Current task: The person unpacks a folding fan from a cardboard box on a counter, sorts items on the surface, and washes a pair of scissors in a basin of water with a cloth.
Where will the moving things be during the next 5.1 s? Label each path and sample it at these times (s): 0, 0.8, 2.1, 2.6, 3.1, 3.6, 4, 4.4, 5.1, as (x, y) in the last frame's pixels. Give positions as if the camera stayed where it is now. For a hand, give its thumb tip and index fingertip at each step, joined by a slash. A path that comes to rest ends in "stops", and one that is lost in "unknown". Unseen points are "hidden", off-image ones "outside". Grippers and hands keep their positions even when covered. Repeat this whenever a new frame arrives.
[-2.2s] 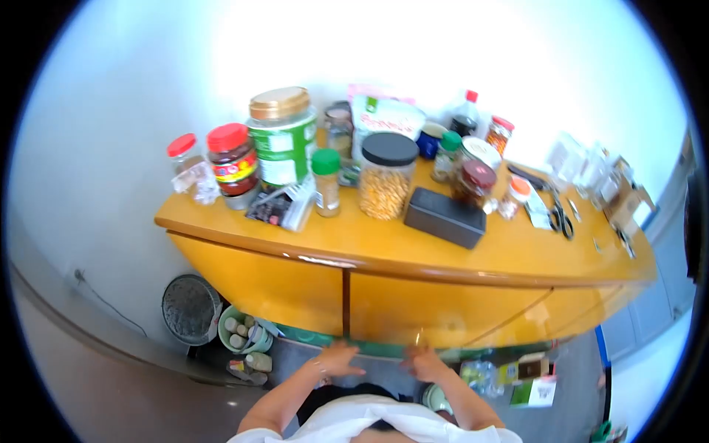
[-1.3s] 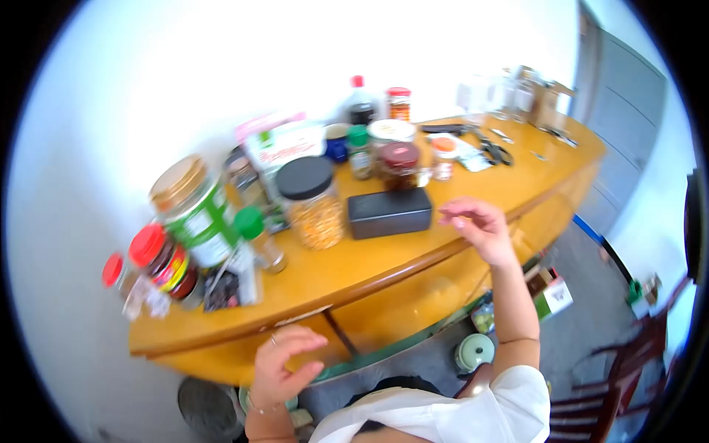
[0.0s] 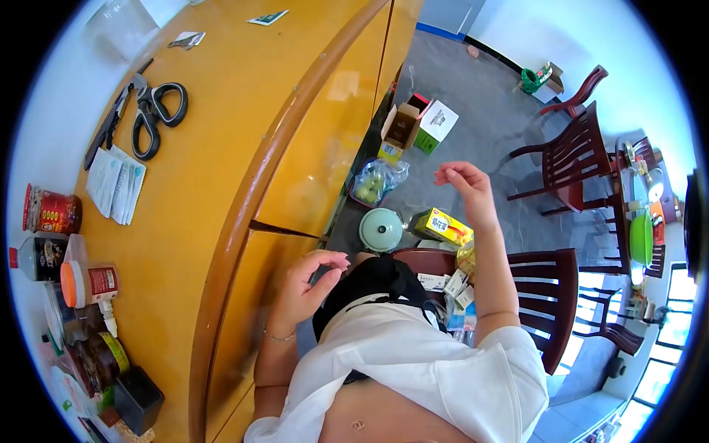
red wooden chair loaded with clutter: (493, 290) (485, 296) (499, 299) (495, 296) (486, 298) (483, 292) (501, 310) (525, 322) (546, 311)
left hand: (340, 271)/(343, 258) (389, 259)/(392, 255) (511, 349)/(507, 349) (511, 346)/(502, 344) (543, 367)/(539, 356) (540, 378)/(543, 366) (555, 395)/(557, 384) (565, 400)/(568, 392) (592, 353)/(591, 354)
right hand: (448, 172)/(440, 167) (566, 306)/(581, 310) (567, 319)/(577, 304) (564, 256)/(564, 243) (572, 249)/(565, 254) (574, 250)/(572, 257) (603, 275)/(598, 280) (619, 302)/(615, 307) (625, 332)/(621, 334)

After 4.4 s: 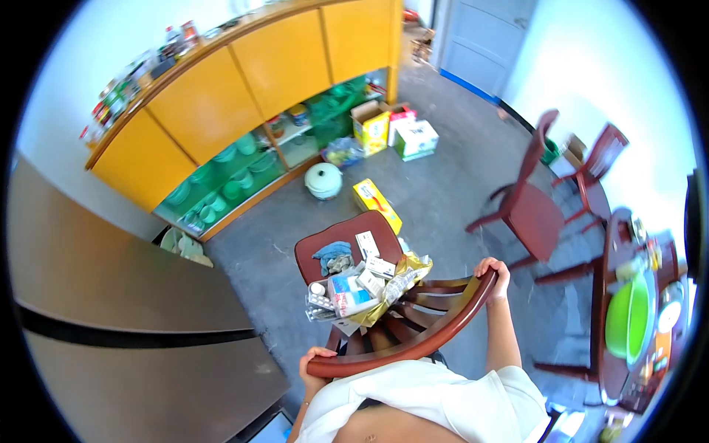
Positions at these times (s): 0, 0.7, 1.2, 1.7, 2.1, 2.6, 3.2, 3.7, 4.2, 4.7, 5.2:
red wooden chair loaded with clutter: (382, 301) (433, 336) (471, 355) (491, 357) (499, 358) stops
white tote bag: hidden (466, 255) (466, 255) (466, 255) (466, 255) (466, 255) (466, 255) (466, 254) (485, 242) (530, 220) (548, 195)
left hand: (307, 355)/(327, 356) (405, 325)/(411, 339) (495, 304)/(491, 319) (546, 294)/(541, 305) (552, 292)/(546, 303) (537, 271)/(534, 275) (454, 232)/(452, 234) (451, 219)/(450, 221) (487, 225)/(474, 220) (516, 232)/(523, 225) (537, 207)/(548, 205)
right hand: (495, 263)/(486, 272) (534, 397)/(525, 398) (533, 429)/(526, 428) (551, 415)/(547, 414) (551, 411)/(547, 409) (566, 395)/(565, 396) (475, 251)/(470, 255) (465, 267)/(463, 278) (486, 272)/(485, 272) (529, 268)/(518, 274) (562, 196)/(564, 200)

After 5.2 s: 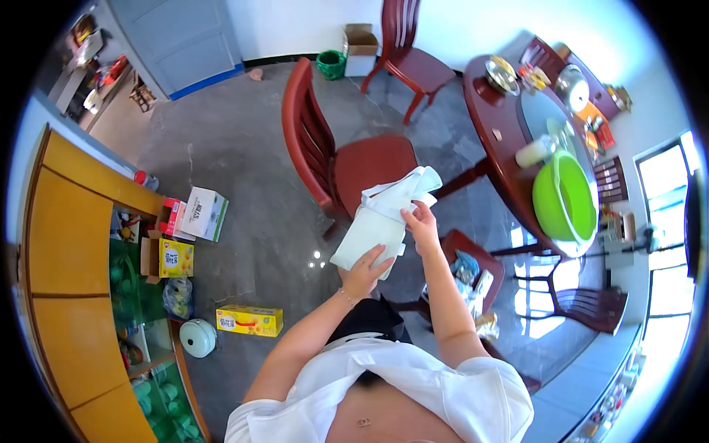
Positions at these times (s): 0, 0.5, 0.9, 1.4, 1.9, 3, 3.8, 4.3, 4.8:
white tote bag: (380, 225) (341, 165) (356, 190) (301, 171) hidden hidden hidden hidden hidden
left hand: (379, 270)/(392, 259) (335, 259)/(329, 250) (248, 273)/(245, 273) (187, 247)/(187, 245) (113, 232)/(113, 231) unknown
right hand: (403, 212)/(408, 202) (352, 176)/(345, 164) (364, 164)/(374, 155) (287, 75)/(290, 81) (113, 157)/(113, 156) unknown

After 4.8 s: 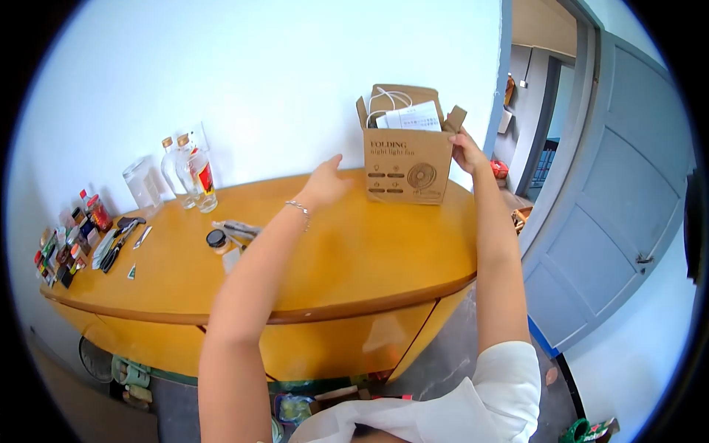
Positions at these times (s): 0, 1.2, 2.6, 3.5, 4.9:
brown cardboard fan box: (408, 155) (391, 143) (394, 135) stops
glass bottle with gold cap and red label: (197, 175) (197, 175) (197, 175) (227, 161) (329, 142)
glass bottle with gold cap and red label: (177, 174) (177, 174) (177, 174) (183, 169) (289, 145)
left hand: (352, 182)/(336, 157) (380, 143)/(355, 113) (184, 212)/(179, 205) (197, 174)/(172, 166) (298, 159)/(276, 141)
right hand: (449, 135)/(446, 114) (439, 100)/(427, 119) (224, 208)/(240, 193) (212, 167)/(245, 138) (316, 153)/(354, 125)

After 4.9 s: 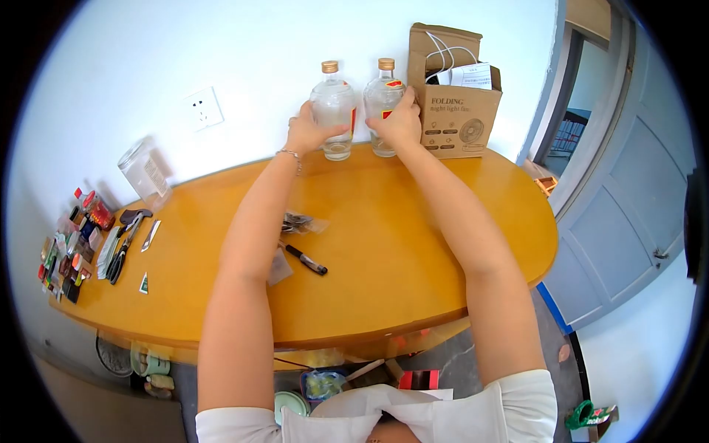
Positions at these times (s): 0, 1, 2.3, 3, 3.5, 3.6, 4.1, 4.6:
small jar with black lid: (250, 240) (250, 240) (247, 234) (217, 238) (246, 225) (259, 220) (338, 186) (379, 175)
bunch of pens with plastic sleeve: (301, 235) (301, 235) (289, 215) (280, 185) (321, 178) (320, 178) (392, 158) (390, 156)
left hand: (346, 129)/(312, 106) (304, 134)/(278, 120) (250, 248)/(242, 220) (222, 250)/(210, 221) (253, 239)/(243, 204) (265, 233)/(256, 197) (344, 201)/(334, 164) (380, 188)/(372, 157)
right hand: (369, 122)/(414, 91) (382, 125)/(415, 90) (295, 234)/(294, 214) (284, 200)/(290, 189) (302, 198)/(303, 189) (308, 203)/(308, 197) (408, 168)/(405, 158) (397, 163)/(392, 147)

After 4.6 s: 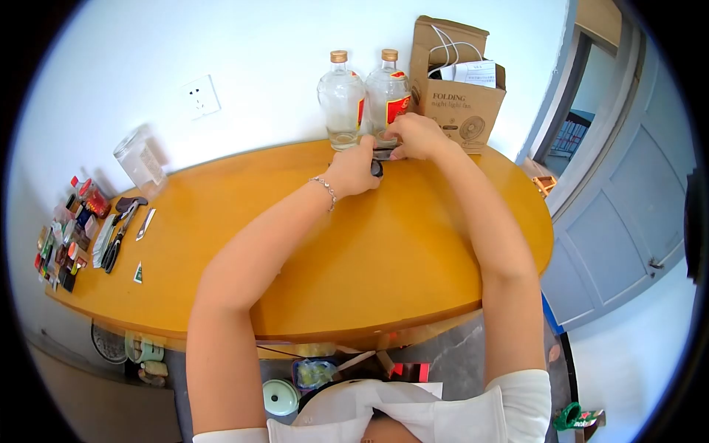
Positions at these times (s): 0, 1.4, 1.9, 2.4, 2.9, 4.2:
bunch of pens with plastic sleeve: (388, 150) (329, 161) stops
clear plastic canister: (141, 162) (141, 162) (138, 165) (261, 114) (274, 116) (203, 153)
green triangular wrapper scrap: (138, 274) (138, 274) (138, 274) (138, 274) (138, 274) (169, 289)
small white square packet: (267, 261) (267, 261) (267, 261) (267, 261) (267, 261) (230, 288)
left hand: (376, 182)/(369, 151) (122, 215)/(117, 204) (128, 188)/(128, 161) (167, 169)/(167, 126) (134, 206)/(131, 179) (167, 285)/(169, 280)
right hand: (395, 158)/(390, 140) (142, 195)/(144, 163) (128, 170)/(147, 129) (236, 115)/(291, 70) (257, 114)/(311, 82) (231, 281)/(232, 272)

